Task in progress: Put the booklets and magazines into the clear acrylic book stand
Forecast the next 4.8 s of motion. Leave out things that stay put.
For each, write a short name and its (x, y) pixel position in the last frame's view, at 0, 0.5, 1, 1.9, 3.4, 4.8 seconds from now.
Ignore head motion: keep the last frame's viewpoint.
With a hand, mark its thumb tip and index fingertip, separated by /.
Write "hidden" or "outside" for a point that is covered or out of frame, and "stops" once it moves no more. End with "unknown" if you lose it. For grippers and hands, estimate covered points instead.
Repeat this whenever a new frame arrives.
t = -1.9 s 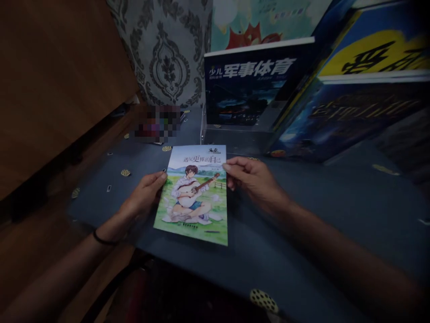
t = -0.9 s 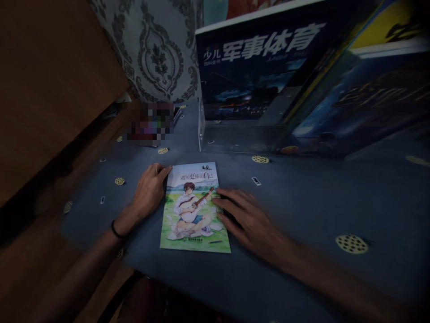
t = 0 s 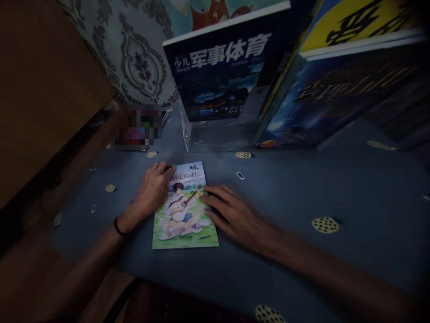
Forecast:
left hand: (164, 178)/(177, 169) (183, 174)/(199, 165) (186, 173)/(202, 164) (212, 220)/(214, 200) (174, 276)/(189, 263) (197, 176)/(211, 169)
right hand: (206, 208)/(196, 201) (206, 209)/(198, 204) (214, 195)/(205, 179) (214, 183)/(198, 168) (204, 183)/(193, 181) (222, 169)/(208, 159)

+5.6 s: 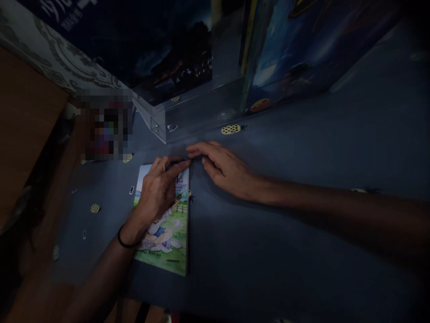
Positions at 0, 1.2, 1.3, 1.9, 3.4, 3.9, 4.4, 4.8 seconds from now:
booklet with boy playing guitar on cover: (163, 215) (163, 215) (163, 215) (157, 224) (130, 205) (136, 184) hidden hidden
left hand: (175, 172)/(192, 164) (143, 192)/(142, 175) (143, 191)/(142, 174) (137, 193)/(138, 177) (97, 205)/(120, 189) (110, 192)/(117, 180) outside (23, 20)/(36, 25)
right hand: (204, 161)/(181, 156) (189, 178)/(176, 175) (186, 184)/(177, 178) (158, 225)/(152, 197) (160, 220)/(162, 211) (173, 186)/(174, 187) unknown

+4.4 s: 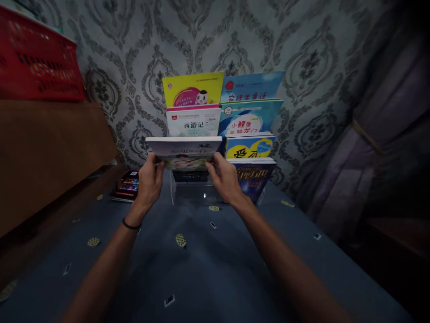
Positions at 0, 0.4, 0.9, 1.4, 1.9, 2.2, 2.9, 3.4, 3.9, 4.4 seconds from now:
booklet with boy playing guitar on cover: (185, 156) (193, 153) (193, 165) stops
left hand: (163, 162)/(162, 163) (173, 158)/(173, 158) (174, 167)/(175, 167) (173, 168)/(175, 163) (172, 167)/(174, 161) (172, 166)/(173, 158) (172, 166)/(175, 158) (173, 167)/(174, 155) (173, 169)/(178, 150) (174, 168)/(177, 150)
right hand: (207, 163)/(207, 166) (212, 159)/(211, 161) (210, 167)/(206, 157) (210, 169)/(206, 161) (207, 168)/(205, 155) (206, 170)/(205, 158) (208, 170)/(204, 165) (206, 172)/(204, 167) stops

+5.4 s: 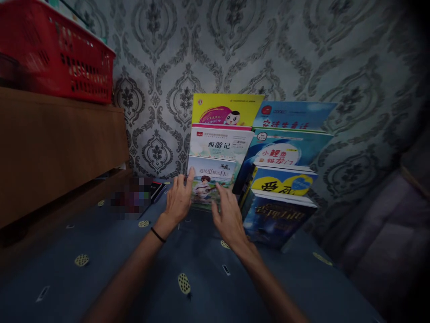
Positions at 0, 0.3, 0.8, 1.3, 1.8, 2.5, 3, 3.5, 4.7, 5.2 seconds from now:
black and red magazine with mask cover: (134, 196) (134, 196) (135, 195) (132, 197) (132, 197) (132, 200) (131, 207) (148, 274) (140, 278) (141, 279)
left hand: (185, 188)/(192, 168) (185, 188)/(193, 168) (147, 189)/(148, 187) (144, 197)/(144, 195) (143, 199)/(143, 196) (145, 208)/(140, 198) (133, 213)/(137, 209) (168, 273)/(168, 264) (134, 237)/(145, 229) (138, 238)/(152, 229)
right hand: (214, 200)/(213, 181) (208, 206)/(203, 185) (207, 207)/(202, 188) (207, 204)/(203, 189) (207, 204)/(201, 190) (166, 257)/(156, 258) (165, 257)/(157, 260) (172, 242)/(164, 236) (162, 271)/(157, 262) (179, 267)/(170, 259)

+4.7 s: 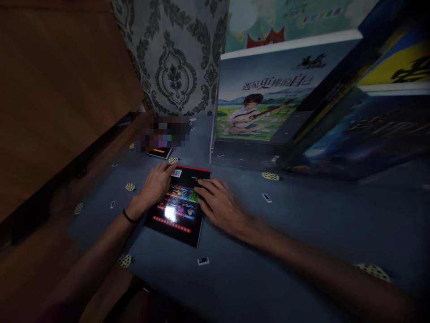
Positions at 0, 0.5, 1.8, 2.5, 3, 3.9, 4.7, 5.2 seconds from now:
left hand: (168, 173)/(177, 166) (172, 173)/(184, 166) (194, 175)/(211, 170) (193, 196)/(202, 186) (188, 219)/(207, 219) (154, 232)/(171, 218) (158, 251)/(180, 237) (176, 255)/(198, 246)
right hand: (198, 198)/(192, 191) (215, 195)/(205, 189) (214, 198)/(203, 185) (214, 196)/(202, 185) (213, 199)/(200, 190) (210, 212)/(195, 208) stops

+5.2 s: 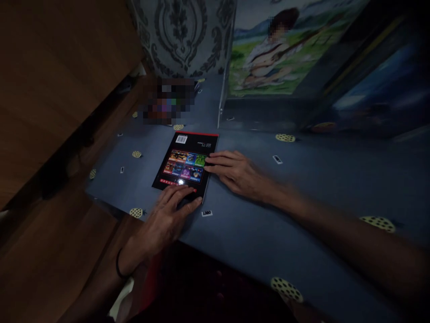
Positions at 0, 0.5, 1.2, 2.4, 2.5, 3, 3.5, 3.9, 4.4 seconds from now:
black and red magazine with mask cover: (186, 165) (187, 166) (184, 115) (200, 195) (198, 196) (198, 196) (201, 197) (209, 198) (209, 198)
left hand: (183, 208)/(203, 200) (172, 162)/(165, 145) (162, 136)/(165, 116) (172, 171)/(174, 170) (170, 171)/(174, 169) (142, 201)/(157, 191) (171, 176)/(176, 166) (188, 173)/(194, 164) (224, 188)/(242, 183)
right hand: (215, 172)/(201, 170) (215, 172)/(201, 170) (222, 161)/(207, 158) (216, 188)/(203, 182) (216, 188)/(202, 182) (216, 188)/(203, 183) (243, 191)/(228, 182) (252, 191)/(233, 179) (265, 181)/(253, 159)

